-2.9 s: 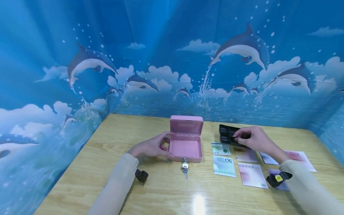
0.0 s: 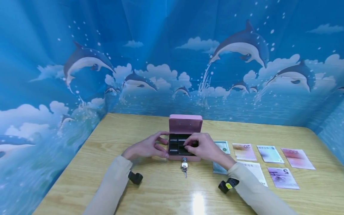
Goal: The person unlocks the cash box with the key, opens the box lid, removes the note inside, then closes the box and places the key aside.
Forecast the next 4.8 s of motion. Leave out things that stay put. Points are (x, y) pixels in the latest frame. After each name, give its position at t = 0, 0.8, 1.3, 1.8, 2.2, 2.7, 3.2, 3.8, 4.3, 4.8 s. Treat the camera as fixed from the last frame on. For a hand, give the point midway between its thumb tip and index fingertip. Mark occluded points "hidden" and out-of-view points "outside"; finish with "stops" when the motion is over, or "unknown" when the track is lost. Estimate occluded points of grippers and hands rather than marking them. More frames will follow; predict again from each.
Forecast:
left hand: (169, 144) (170, 144) (170, 144) (164, 134) (166, 120) (172, 117) (172, 125) (172, 136) (172, 146) (171, 148)
right hand: (184, 148) (184, 148) (184, 148) (191, 144) (202, 124) (200, 118) (200, 126) (200, 138) (199, 148) (199, 152)

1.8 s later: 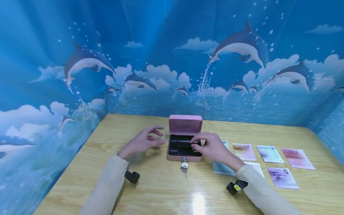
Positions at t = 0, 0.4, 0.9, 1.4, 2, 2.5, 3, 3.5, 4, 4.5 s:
left hand: (164, 135) (166, 120) (172, 117) (171, 125) (172, 136) (172, 146) (171, 148) (172, 146) (174, 140) (175, 140)
right hand: (190, 144) (202, 124) (200, 118) (200, 126) (200, 138) (199, 148) (199, 152) (198, 150) (188, 167) (183, 169)

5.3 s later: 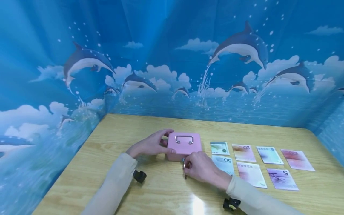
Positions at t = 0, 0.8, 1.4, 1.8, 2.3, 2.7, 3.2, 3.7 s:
bunch of small silver keys: (184, 168) (185, 168) (184, 169) (183, 168) (183, 169) (180, 176) (183, 176) (184, 176)
right hand: (184, 171) (187, 172) (185, 173) (185, 172) (185, 172) (183, 177) (188, 178) (194, 170)

